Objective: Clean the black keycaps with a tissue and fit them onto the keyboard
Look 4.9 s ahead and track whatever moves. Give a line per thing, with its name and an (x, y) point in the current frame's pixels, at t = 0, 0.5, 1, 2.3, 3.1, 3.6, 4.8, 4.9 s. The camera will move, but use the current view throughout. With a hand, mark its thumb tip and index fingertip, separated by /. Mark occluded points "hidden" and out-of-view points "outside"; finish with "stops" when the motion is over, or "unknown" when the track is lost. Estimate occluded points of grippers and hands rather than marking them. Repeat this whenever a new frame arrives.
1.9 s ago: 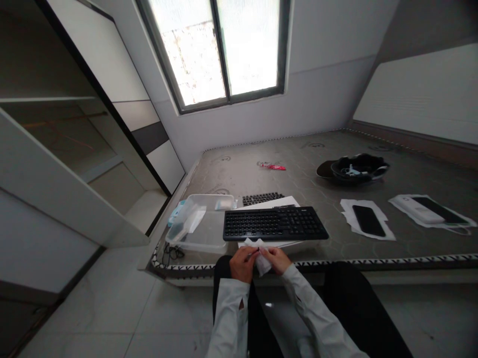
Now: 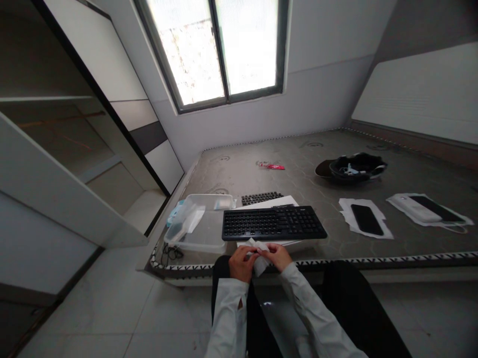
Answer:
white tissue: (259, 255) (258, 255) (261, 257) (247, 227) stops
black keycap: (257, 251) (253, 251) (253, 251) (261, 252) (263, 254) (278, 215) (272, 210) (272, 210)
right hand: (258, 250)/(257, 251) (259, 248)/(254, 251) (260, 246)/(260, 249) (258, 252)/(261, 251) (263, 257)/(262, 253) (278, 216)/(277, 214) (274, 212)/(271, 210) unknown

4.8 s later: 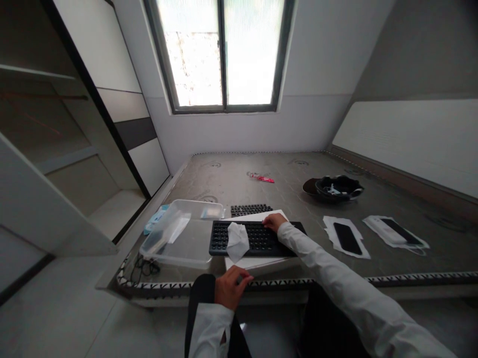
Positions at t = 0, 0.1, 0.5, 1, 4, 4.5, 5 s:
black keycap: hidden hidden hidden hidden (265, 190) (247, 205) (244, 274)
left hand: (251, 276)/(248, 279) (252, 276)/(249, 278) (253, 275)/(250, 278) (252, 278)/(250, 281) (238, 257)/(245, 265) (235, 267)/(243, 269) (243, 274)/(244, 268)

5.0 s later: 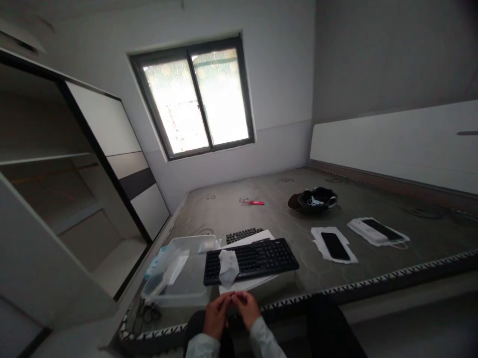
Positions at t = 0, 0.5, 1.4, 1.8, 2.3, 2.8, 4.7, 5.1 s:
white tissue: (228, 267) (228, 267) (228, 261) (220, 271) (229, 277) (230, 284) (234, 287) (233, 289)
black keycap: (232, 296) (240, 299) (219, 281) (218, 283) (223, 289) (229, 291) (228, 294) (227, 296)
left hand: (229, 295)/(233, 291) (239, 299)/(239, 296) (217, 284)/(218, 280) (217, 287)/(218, 281) (222, 293)/(224, 289) (228, 295)/(231, 290) (227, 299)/(229, 291) (229, 298)/(229, 296)

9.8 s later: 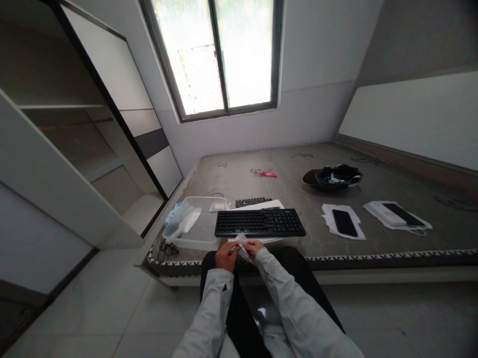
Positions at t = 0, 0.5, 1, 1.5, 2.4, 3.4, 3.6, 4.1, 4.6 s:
white tissue: (240, 246) (242, 245) (242, 245) (244, 248) (240, 245) (242, 246) (240, 246) (230, 220) (228, 222)
black keycap: (238, 247) (238, 244) (237, 246) (239, 247) (239, 246) (239, 246) (236, 246) (223, 239) (225, 240)
left hand: (238, 247)/(240, 242) (235, 249)/(239, 241) (236, 247)/(237, 245) (238, 247)/(240, 245) (238, 247)/(241, 244) (239, 248)/(239, 242) (237, 245)/(237, 243) (224, 241)/(225, 234) (227, 242)/(227, 239)
right hand: (240, 238)/(243, 247) (238, 246)/(241, 246) (239, 243)/(240, 244) (239, 243)/(242, 246) (240, 243)/(242, 245) (241, 244)/(241, 243) (240, 242)/(239, 242) (228, 214)/(229, 215) (234, 228)/(234, 222)

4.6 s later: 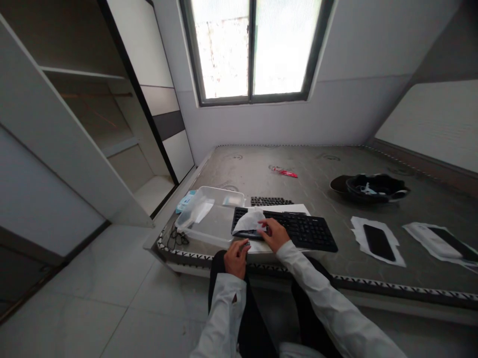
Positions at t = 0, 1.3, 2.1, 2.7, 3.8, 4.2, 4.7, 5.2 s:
black keycap: (246, 243) (283, 211) stops
left hand: (249, 245)/(249, 241) (263, 253)/(262, 251) (260, 252)/(261, 253) stops
right hand: (258, 231)/(257, 223) (281, 212)/(282, 211) (278, 213)/(282, 213) (278, 211)/(280, 212) (283, 216)/(280, 214) stops

